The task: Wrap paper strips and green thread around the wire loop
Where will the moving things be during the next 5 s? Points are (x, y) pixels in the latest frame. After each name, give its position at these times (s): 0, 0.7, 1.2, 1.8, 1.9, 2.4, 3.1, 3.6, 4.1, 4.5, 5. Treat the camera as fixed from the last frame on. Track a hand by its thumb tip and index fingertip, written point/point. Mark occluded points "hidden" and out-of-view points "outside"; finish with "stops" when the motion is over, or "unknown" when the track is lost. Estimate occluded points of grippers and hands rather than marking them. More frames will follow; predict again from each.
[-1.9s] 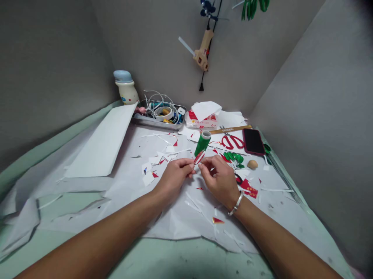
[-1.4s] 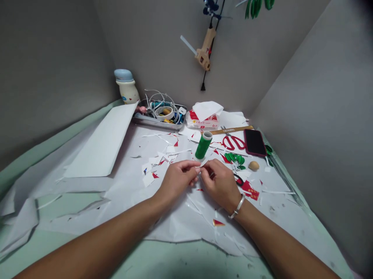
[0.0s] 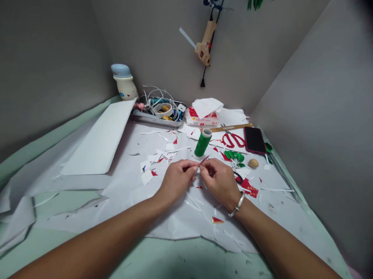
red and white paper strip: (203, 161) (203, 161) (199, 155) (200, 158) (200, 158) (204, 161) (219, 151) (203, 156) (201, 158) (205, 167) (203, 168)
left hand: (198, 168)/(202, 168) (199, 168)/(202, 167) (195, 163)/(196, 163) (197, 165)/(198, 164) (196, 164)/(197, 164) (199, 168)/(200, 169) (194, 154)/(198, 155) (201, 162)/(201, 161) (200, 162)/(200, 164) (206, 168)/(205, 171) (201, 173)/(202, 173)
right hand: (204, 168)/(201, 171) (206, 168)/(202, 171) (214, 162)/(214, 168) (224, 159)/(221, 164) (228, 156)/(226, 161) (216, 153)/(214, 155) (228, 147)/(226, 154) (214, 154)/(210, 161) (212, 154)/(211, 164) (215, 153)/(211, 159) (213, 153)/(211, 159)

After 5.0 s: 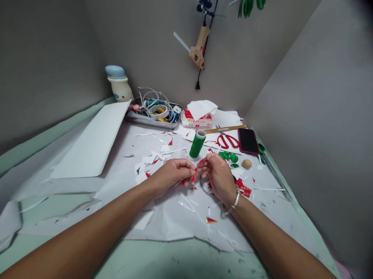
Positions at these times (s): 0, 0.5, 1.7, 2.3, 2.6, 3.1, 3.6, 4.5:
red and white paper strip: (197, 170) (193, 174) (192, 174) (192, 176) (192, 175) (193, 175) (194, 174) (196, 171)
left hand: (195, 174)/(196, 175) (189, 178)/(191, 179) (189, 180)/(189, 180) (191, 178)/(190, 180) (191, 177)/(190, 179) (192, 177)/(195, 178) (194, 178)/(198, 178) (195, 178)/(198, 176)
right hand: (207, 155)/(205, 160) (202, 157)/(201, 163) (201, 160)/(200, 165) (201, 159)/(201, 164) (201, 158)/(202, 163) (203, 156)/(202, 162) (204, 156)/(204, 162) (205, 154)/(205, 161)

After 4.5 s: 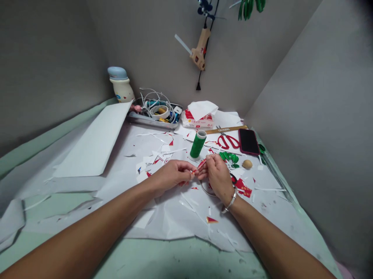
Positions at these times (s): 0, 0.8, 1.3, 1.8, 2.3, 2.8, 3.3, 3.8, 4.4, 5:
red and white paper strip: (196, 170) (197, 168) (197, 170) (192, 173) (192, 178) (197, 177) (195, 182) (184, 169) (187, 170) (186, 182)
coiled wire loop: (210, 184) (210, 184) (210, 184) (210, 184) (210, 184) (210, 184) (210, 184) (228, 193) (268, 212) (200, 180)
left hand: (195, 177)/(198, 175) (189, 177)/(197, 169) (196, 163)/(200, 170) (196, 169)/(197, 175) (198, 170)/(196, 178) (198, 177)/(196, 175) (196, 165)/(195, 168) (186, 153)/(185, 156) (192, 156)/(191, 158) (194, 164)/(191, 168)
right hand: (206, 154)/(206, 160) (209, 153)/(207, 161) (212, 152)/(209, 160) (203, 157)/(200, 162) (208, 154)/(196, 156) (197, 167)/(199, 172) (194, 171)/(197, 177) (199, 184)/(205, 186) (218, 164)/(218, 165) (200, 168)/(196, 166)

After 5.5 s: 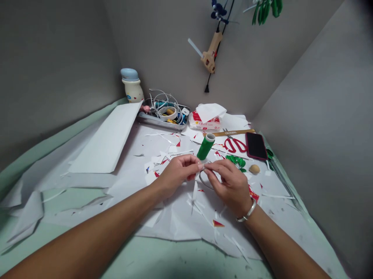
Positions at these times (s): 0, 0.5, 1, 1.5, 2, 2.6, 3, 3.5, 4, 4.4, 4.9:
red and white paper strip: (195, 184) (202, 180) (204, 183) (205, 183) (205, 183) (208, 185) (209, 183) (208, 184) (207, 180) (207, 181) (208, 184)
left hand: (204, 165)/(200, 170) (205, 166)/(204, 166) (206, 168)/(206, 169) (206, 169)/(206, 170) (206, 170)/(206, 170) (207, 171)/(205, 172) (205, 170)/(204, 173) (204, 171)/(203, 172) (204, 168)/(205, 170) (205, 168)/(206, 171) (206, 170)/(206, 175)
right hand: (209, 171)/(205, 167) (215, 167)/(213, 167) (215, 168)/(210, 168) (213, 171)/(206, 166) (213, 169)/(206, 167) (212, 170)/(205, 169) (210, 173)/(204, 170) (210, 174)/(204, 172) (211, 172)/(203, 167) (213, 172)/(205, 169) (212, 173)/(203, 173)

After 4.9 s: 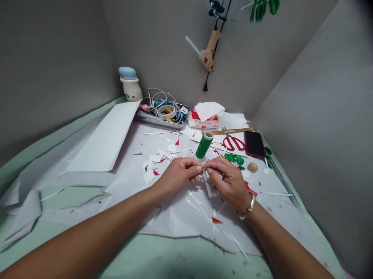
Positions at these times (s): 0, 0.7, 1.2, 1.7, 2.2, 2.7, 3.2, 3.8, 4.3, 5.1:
red and white paper strip: (206, 181) (206, 177) (202, 166) (201, 165) (204, 173) (205, 177) (205, 178) (204, 176) (202, 183) (203, 182)

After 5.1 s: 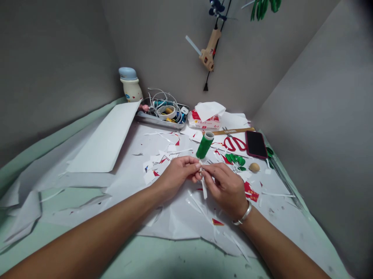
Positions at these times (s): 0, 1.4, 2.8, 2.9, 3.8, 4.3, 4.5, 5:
red and white paper strip: (203, 183) (204, 182) (204, 183) (202, 179) (203, 163) stops
coiled wire loop: hidden hidden (214, 185) (214, 183) (253, 220) (253, 219) (251, 218) (244, 216)
right hand: (205, 174)/(201, 170) (208, 170)/(204, 164) (216, 166)/(214, 168) (220, 163)/(220, 165) (204, 163)/(204, 167) (203, 163)/(204, 167) stops

